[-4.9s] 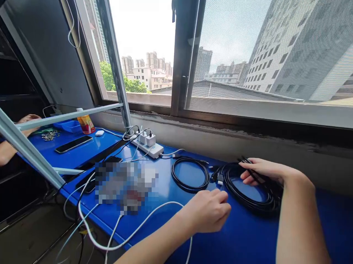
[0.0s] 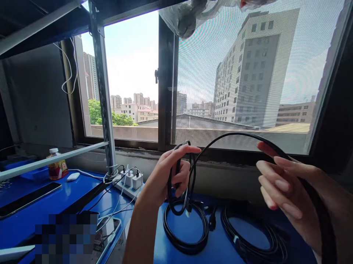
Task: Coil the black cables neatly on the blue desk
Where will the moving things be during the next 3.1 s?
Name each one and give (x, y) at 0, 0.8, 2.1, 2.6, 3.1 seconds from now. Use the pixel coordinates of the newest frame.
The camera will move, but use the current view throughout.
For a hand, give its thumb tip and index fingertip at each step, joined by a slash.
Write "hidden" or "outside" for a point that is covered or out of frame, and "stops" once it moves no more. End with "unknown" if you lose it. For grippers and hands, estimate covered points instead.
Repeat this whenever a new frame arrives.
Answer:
black HDMI cable: (185, 175) (183, 151) (249, 199) (218, 189) (231, 191)
left hand: (191, 145)/(204, 152) (151, 134)/(160, 147) (250, 178)/(257, 210) (231, 154)/(227, 166) (228, 150)/(224, 181)
right hand: (264, 153)/(251, 155) (331, 143)/(318, 139) unknown

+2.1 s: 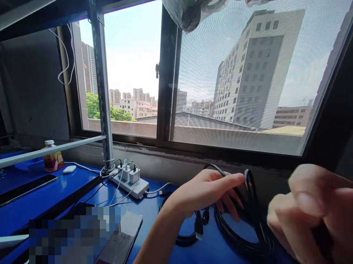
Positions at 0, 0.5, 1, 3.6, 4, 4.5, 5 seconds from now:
black HDMI cable: (243, 194) (214, 184) (226, 186) (259, 162) (236, 159) (225, 166) (221, 169)
left hand: (245, 174)/(250, 205) (228, 150)/(224, 162) (226, 145)/(220, 176) (241, 177)/(248, 182) (213, 147)/(209, 150) (205, 143)/(207, 154) (194, 140)/(191, 168)

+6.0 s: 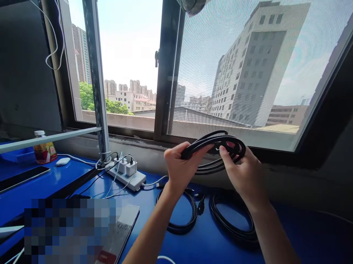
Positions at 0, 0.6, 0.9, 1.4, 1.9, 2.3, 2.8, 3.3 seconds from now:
black HDMI cable: (213, 153) (218, 155) (211, 150) (205, 151) (200, 150) (211, 159) (200, 157) (193, 162)
left hand: (208, 142)/(192, 163) (199, 137)/(186, 161) (187, 135)/(177, 158) (176, 129)/(172, 155) (176, 130)/(170, 154) (183, 134)/(180, 156) (179, 131)/(184, 144) (188, 138)/(179, 156)
right hand: (221, 145)/(220, 142) (232, 141)/(225, 144) (223, 144)/(221, 149) (212, 149)/(210, 163) (207, 149)/(204, 161) (219, 147)/(214, 164) (216, 148)/(231, 126) (203, 157)/(202, 138)

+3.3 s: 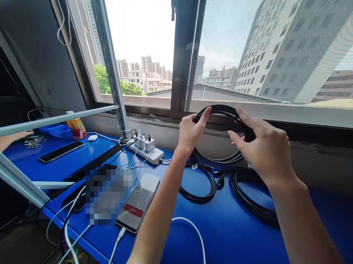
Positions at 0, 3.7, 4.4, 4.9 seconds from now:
black HDMI cable: (222, 134) (199, 180) stops
black HDMI cable: (256, 197) (262, 191) (317, 181) (352, 118)
left hand: (212, 109)/(201, 130) (192, 147)/(188, 148) (193, 146)/(190, 148) (252, 145)/(248, 154)
right hand: (230, 131)/(231, 109) (247, 176)/(237, 167) (290, 160)/(282, 155) (326, 108)/(348, 106)

